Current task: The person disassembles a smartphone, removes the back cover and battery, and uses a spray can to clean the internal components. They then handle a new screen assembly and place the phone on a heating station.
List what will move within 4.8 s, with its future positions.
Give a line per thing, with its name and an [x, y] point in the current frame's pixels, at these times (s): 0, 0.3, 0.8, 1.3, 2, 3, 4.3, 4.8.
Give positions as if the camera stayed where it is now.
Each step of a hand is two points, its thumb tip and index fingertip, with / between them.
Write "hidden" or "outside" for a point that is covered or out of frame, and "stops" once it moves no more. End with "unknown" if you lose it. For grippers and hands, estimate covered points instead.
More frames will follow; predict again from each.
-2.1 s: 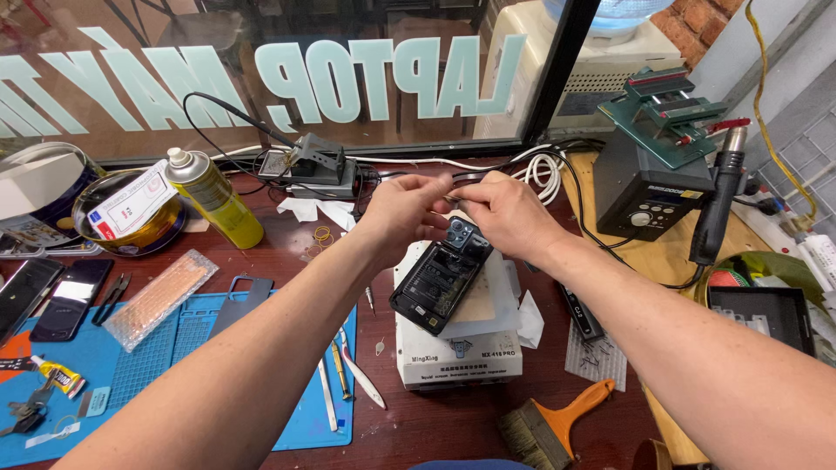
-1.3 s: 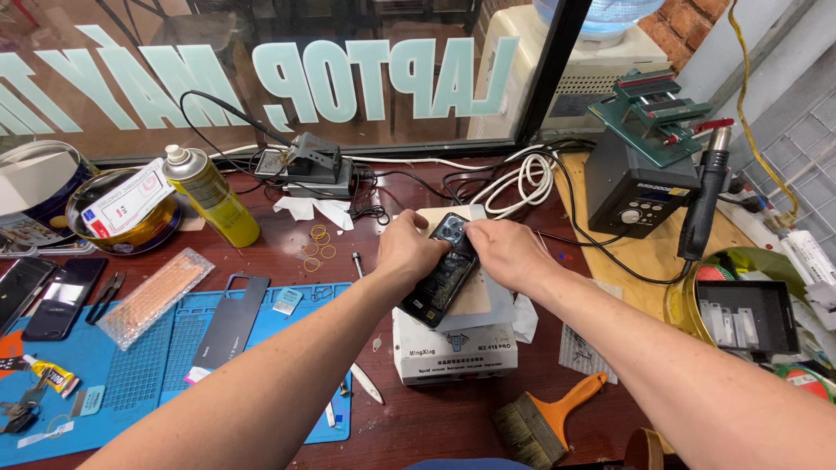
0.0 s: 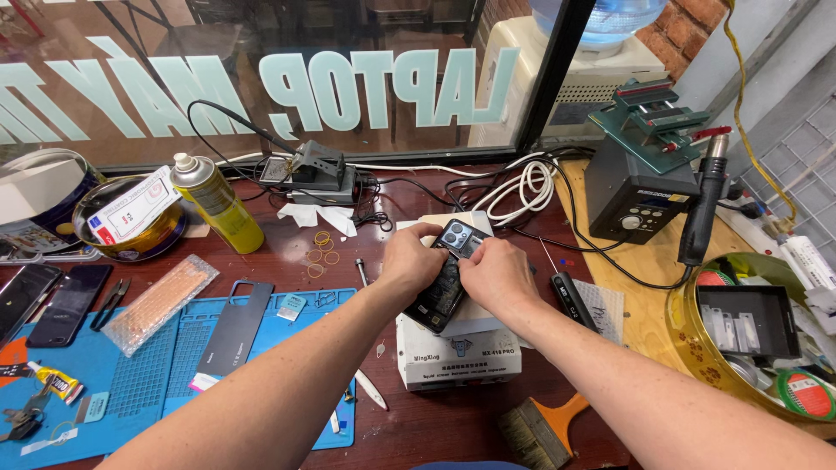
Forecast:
small black camera lens cover: [456, 236] [453, 235] [440, 215] [310, 232] [339, 258] hidden hidden hidden
silver precision screwdriver: [362, 272] [362, 272] [362, 272] [362, 272] [362, 272] [401, 200] [476, 190] [475, 187]
thin flat metal pry tool: [469, 247] [469, 246] [470, 236] [470, 239] [426, 218] [395, 181] hidden hidden
left hand: [444, 254]/[440, 233] [443, 254]/[438, 233] [435, 221]/[430, 223] [308, 237]/[311, 245] [365, 278]/[349, 292] [406, 206]/[413, 205] [393, 257]/[384, 255] [428, 221]/[435, 210]
right hand: [462, 264]/[473, 270] [465, 260]/[477, 267] [473, 250]/[483, 253] [473, 253]/[484, 253] [430, 230]/[435, 236] [410, 179]/[395, 197] [470, 190]/[481, 163] [466, 189]/[478, 163]

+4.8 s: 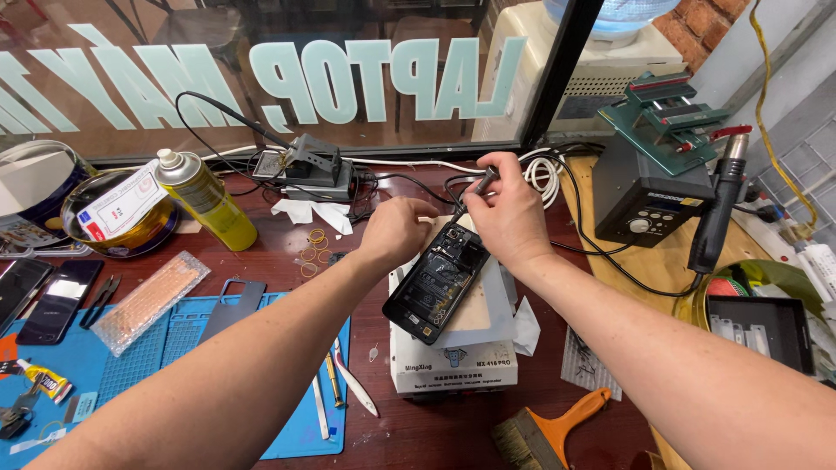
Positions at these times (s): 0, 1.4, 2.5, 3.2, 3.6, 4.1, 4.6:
silver precision screwdriver: [475, 193] [450, 217] [441, 218] [433, 220] [453, 203] [491, 205] [494, 215]
left hand: [428, 223]/[436, 212] [396, 240]/[400, 239] [438, 238]/[443, 231] [437, 237]/[439, 231] [436, 238]/[438, 230] [435, 226]/[447, 224] [435, 236]/[464, 208]
right hand: [467, 193]/[482, 165] [441, 190]/[428, 188] [446, 192]/[423, 181] [434, 198]/[427, 184] [462, 185]/[444, 172] [482, 196]/[478, 185] [488, 206]/[481, 197]

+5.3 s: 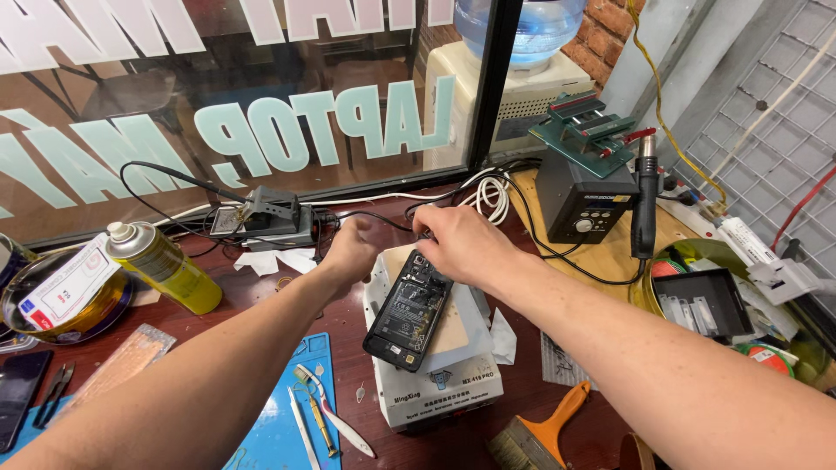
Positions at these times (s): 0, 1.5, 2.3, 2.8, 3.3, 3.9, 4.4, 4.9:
silver precision screwdriver: [426, 238] [416, 244] [406, 251] [431, 244] [437, 218] [478, 229] [508, 263] hidden
left hand: [372, 255]/[367, 229] [411, 259]/[417, 252] [412, 269]/[415, 261] [399, 255]/[408, 247] [403, 252]/[408, 240] [376, 274]/[376, 264] [385, 280]/[383, 285] [391, 307]/[383, 312]
right hand: [423, 245]/[422, 234] [419, 231]/[406, 232] [408, 228]/[394, 228] [426, 233]/[412, 219] [437, 209]/[426, 196] [476, 216]/[472, 208] [525, 252]/[524, 252] [523, 318]/[526, 320]

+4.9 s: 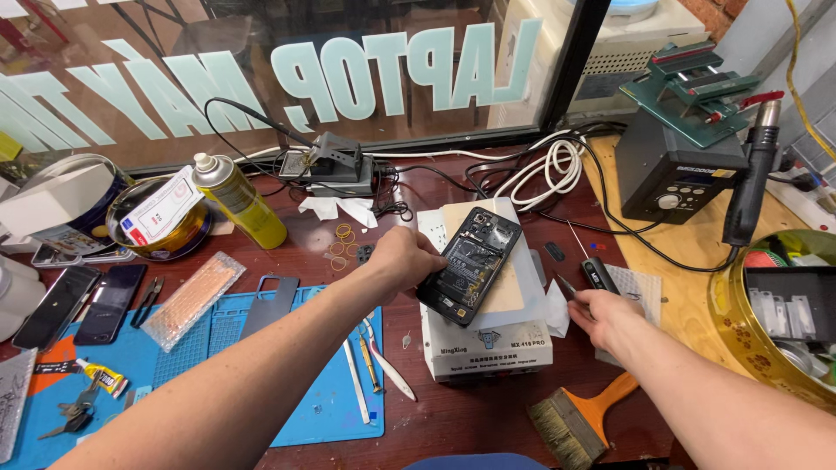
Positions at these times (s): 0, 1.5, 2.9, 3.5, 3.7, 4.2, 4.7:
opened black smartphone: [470, 265] [463, 278] [477, 234] [458, 219] [464, 209] [491, 213] [482, 219]
left hand: [445, 263]/[437, 267] [439, 265]/[438, 260] [447, 225]/[463, 227] [432, 220]/[440, 221] [442, 212]/[445, 211] [486, 203]/[505, 194] [488, 215]/[505, 202]
right hand: [581, 294]/[585, 296] [481, 226]/[463, 203] [529, 185]/[517, 184] [511, 255]/[519, 238] [498, 214]/[526, 182] [482, 179]/[520, 143] [490, 193]/[499, 148]

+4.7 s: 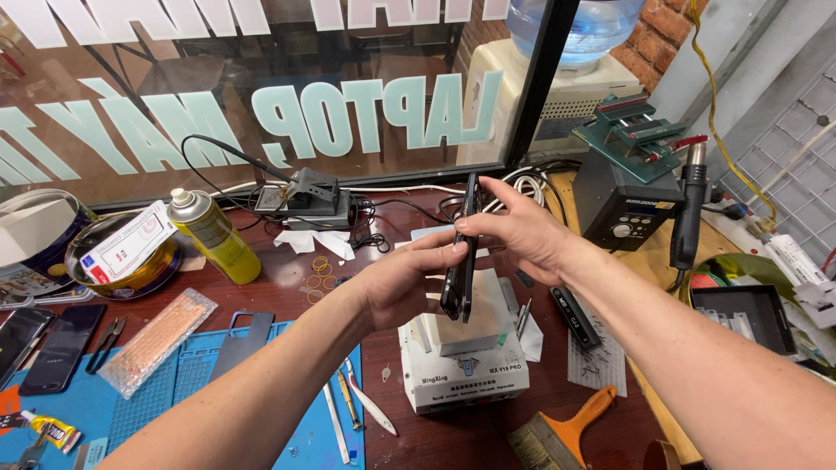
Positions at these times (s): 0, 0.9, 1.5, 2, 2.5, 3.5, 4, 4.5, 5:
opened black smartphone: [458, 248] [455, 240] [454, 248] [455, 248] [460, 248] [451, 280] [446, 300] stops
black phone midframe: [469, 248] [477, 238] [479, 244] [483, 246] [491, 250] [531, 261] [429, 253] [226, 321] [220, 331]
left hand: [463, 245]/[477, 233] [478, 266]/[455, 234] [479, 274]/[452, 235] [478, 279]/[452, 236] [482, 281]/[456, 234] [452, 286]/[449, 278] [400, 253]/[411, 260] [218, 324]/[223, 325] [201, 335]/[202, 329]
right hand: [464, 225]/[470, 184] [481, 193]/[474, 169] [480, 193]/[476, 176] [486, 188]/[480, 185] [500, 186]/[491, 184] [570, 224]/[565, 221] [474, 200]/[469, 193] [404, 226]/[399, 224] [395, 242]/[390, 238]

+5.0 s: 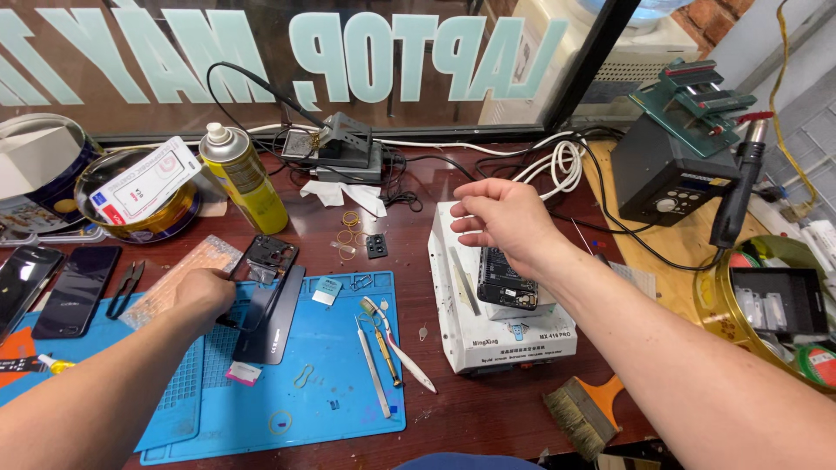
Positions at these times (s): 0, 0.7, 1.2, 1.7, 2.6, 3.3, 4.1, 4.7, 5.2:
opened black smartphone: [506, 272] [508, 252] [510, 252] [506, 248] [519, 185] [521, 185] [534, 191] [547, 202] [543, 206]
black phone midframe: [256, 282] [288, 285] stops
left hand: [232, 285]/[231, 279] [344, 254]/[342, 256] [504, 269]/[480, 267] [494, 256]/[488, 263] [512, 209]/[515, 207] [514, 212]/[517, 208] [521, 222]/[528, 220] [528, 234]/[536, 230] [523, 236]/[535, 233]
right hand: [464, 200]/[455, 196] [551, 220]/[542, 217] [539, 266]/[535, 253] [546, 254]/[535, 254] [564, 227]/[564, 222] [565, 230]/[565, 228] [577, 176]/[578, 149] [571, 178]/[569, 137] [568, 178]/[567, 136]

